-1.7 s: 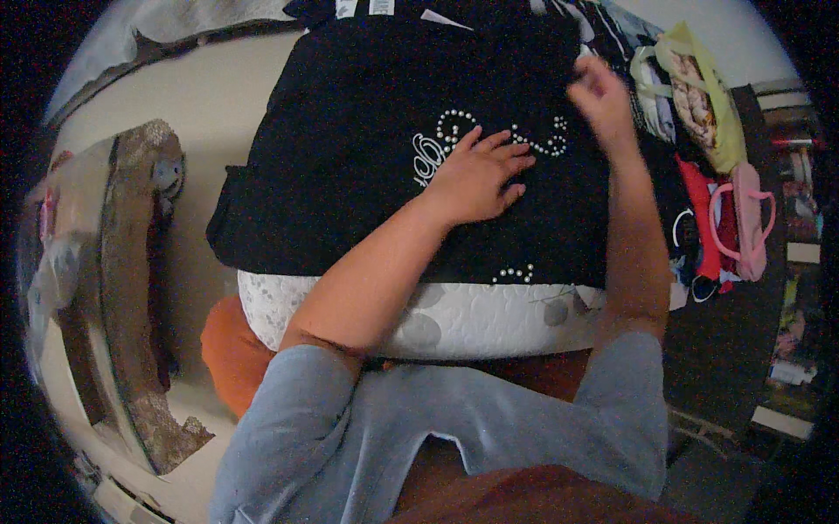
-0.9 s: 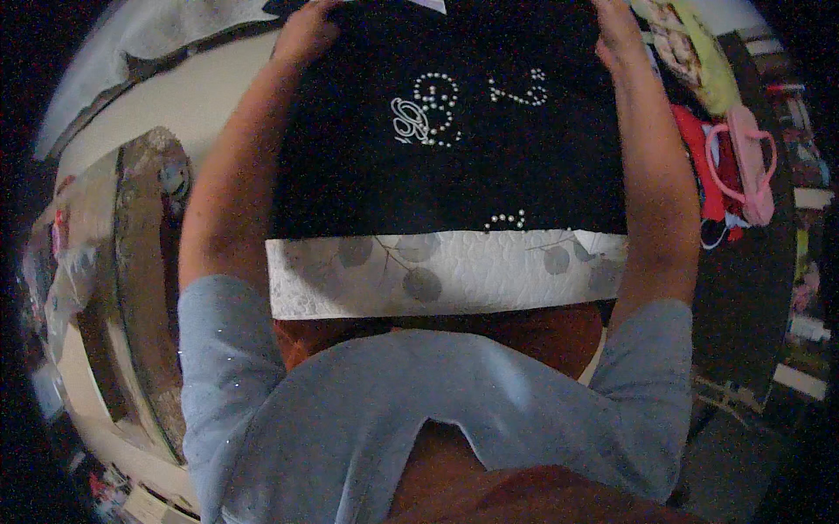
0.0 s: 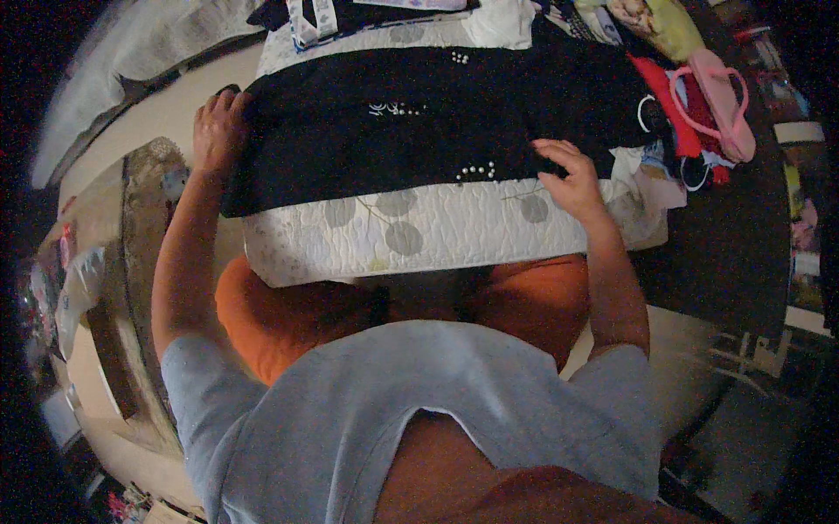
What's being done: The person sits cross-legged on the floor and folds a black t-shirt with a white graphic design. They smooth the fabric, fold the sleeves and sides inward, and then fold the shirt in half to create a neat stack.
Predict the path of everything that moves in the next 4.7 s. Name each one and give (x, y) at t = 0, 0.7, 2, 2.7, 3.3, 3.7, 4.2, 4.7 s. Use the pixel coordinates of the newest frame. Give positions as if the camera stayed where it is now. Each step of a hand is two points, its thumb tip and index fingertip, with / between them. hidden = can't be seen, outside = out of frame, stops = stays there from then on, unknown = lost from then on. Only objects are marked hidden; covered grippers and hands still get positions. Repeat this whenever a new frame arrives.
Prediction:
black t-shirt with pearl lettering: (419, 124) (401, 127) (426, 119) (447, 118) (456, 116) (457, 119) (409, 123) (394, 125)
left hand: (240, 113)/(247, 96) (222, 116)/(226, 118) (378, 86)/(393, 62) (451, 133)/(456, 112) (447, 75)/(423, 48) (466, 98)/(477, 67) (252, 156)/(246, 141) (225, 169)/(239, 164)
right hand: (544, 172)/(539, 146) (588, 81)/(586, 78) (496, 133)/(513, 115) (526, 173)/(517, 151) (535, 51)/(540, 53) (517, 71)/(528, 46) (430, 104)/(431, 77) (253, 143)/(246, 116)

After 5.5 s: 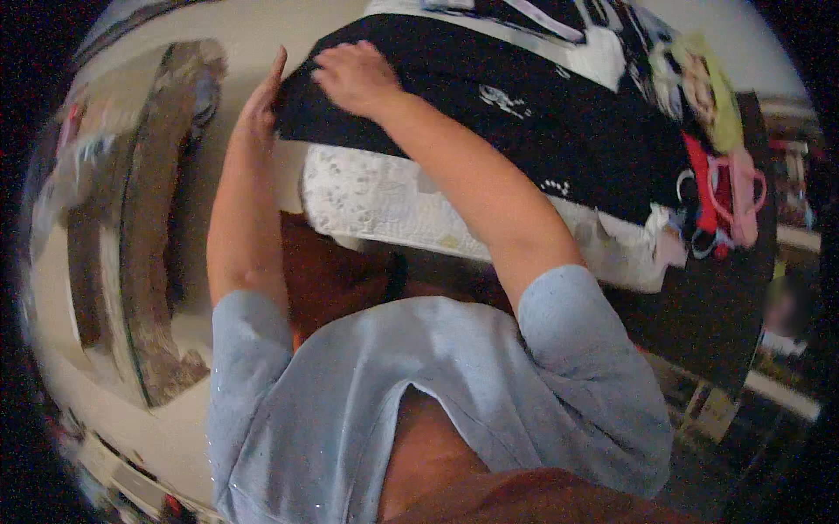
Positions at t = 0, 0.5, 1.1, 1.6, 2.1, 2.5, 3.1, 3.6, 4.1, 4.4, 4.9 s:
black t-shirt with pearl lettering: (485, 111) (509, 117) (581, 147) (591, 151) (580, 143) (580, 139) (472, 168) (472, 165) (478, 169) stops
left hand: (292, 59)/(315, 74) outside (641, 135)/(639, 123) (540, 114)/(540, 92) (530, 89)/(506, 82) (543, 94)/(529, 88) (366, 131)/(350, 120) (396, 73)/(389, 69) (430, 100)/(437, 72) (437, 113)/(440, 79) (483, 144)/(490, 109)
right hand: (311, 77)/(314, 65) (467, 39)/(467, 30) (664, 156)/(645, 133) (651, 160)/(645, 146) (632, 161)/(647, 149) (622, 168)/(642, 153) (556, 179)/(558, 158) (560, 116)/(571, 118) (584, 172)/(577, 185) (565, 198)/(570, 209) (483, 141)/(495, 111)

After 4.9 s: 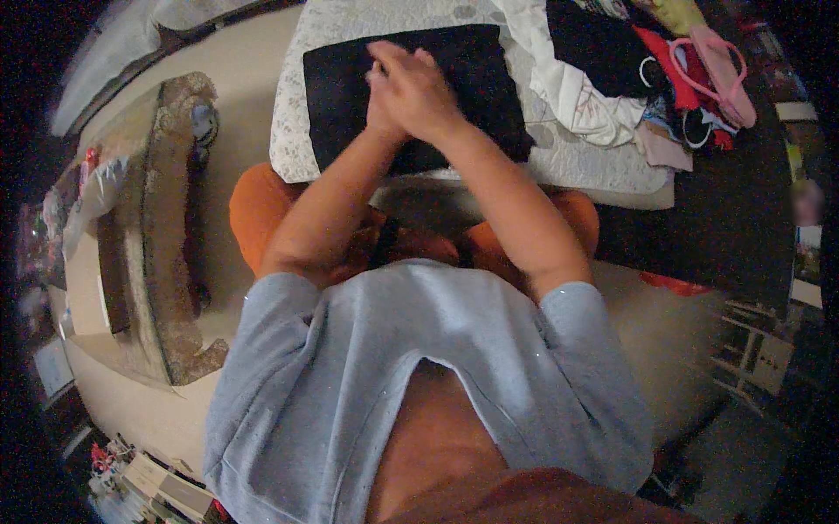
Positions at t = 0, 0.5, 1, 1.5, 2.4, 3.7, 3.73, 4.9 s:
black t-shirt with pearl lettering: (413, 100) (408, 104) (413, 101) (399, 105) (417, 100) (383, 90) (383, 88) (397, 89)
left hand: (417, 85)/(413, 54) (327, 74)/(306, 62) (371, 71)/(357, 50) (343, 87)/(330, 58) (326, 116)/(326, 102) (437, 70)/(434, 43) (436, 67)/(434, 39) unknown
right hand: (392, 73)/(395, 47) (483, 52)/(499, 35) (397, 87)/(412, 56) (436, 81)/(440, 57) (340, 186)/(332, 120) (464, 92)/(477, 59) (448, 81)/(457, 46) unknown

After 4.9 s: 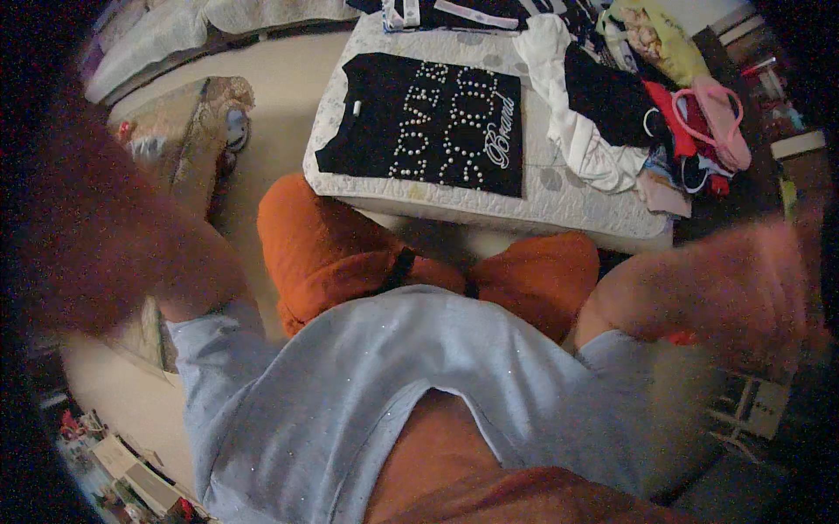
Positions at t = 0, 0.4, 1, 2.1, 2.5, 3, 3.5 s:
black shirt with white DSQUARED2 bands: (446, 13) (446, 13) (446, 13) outside (458, 25) (469, 65) (468, 108)

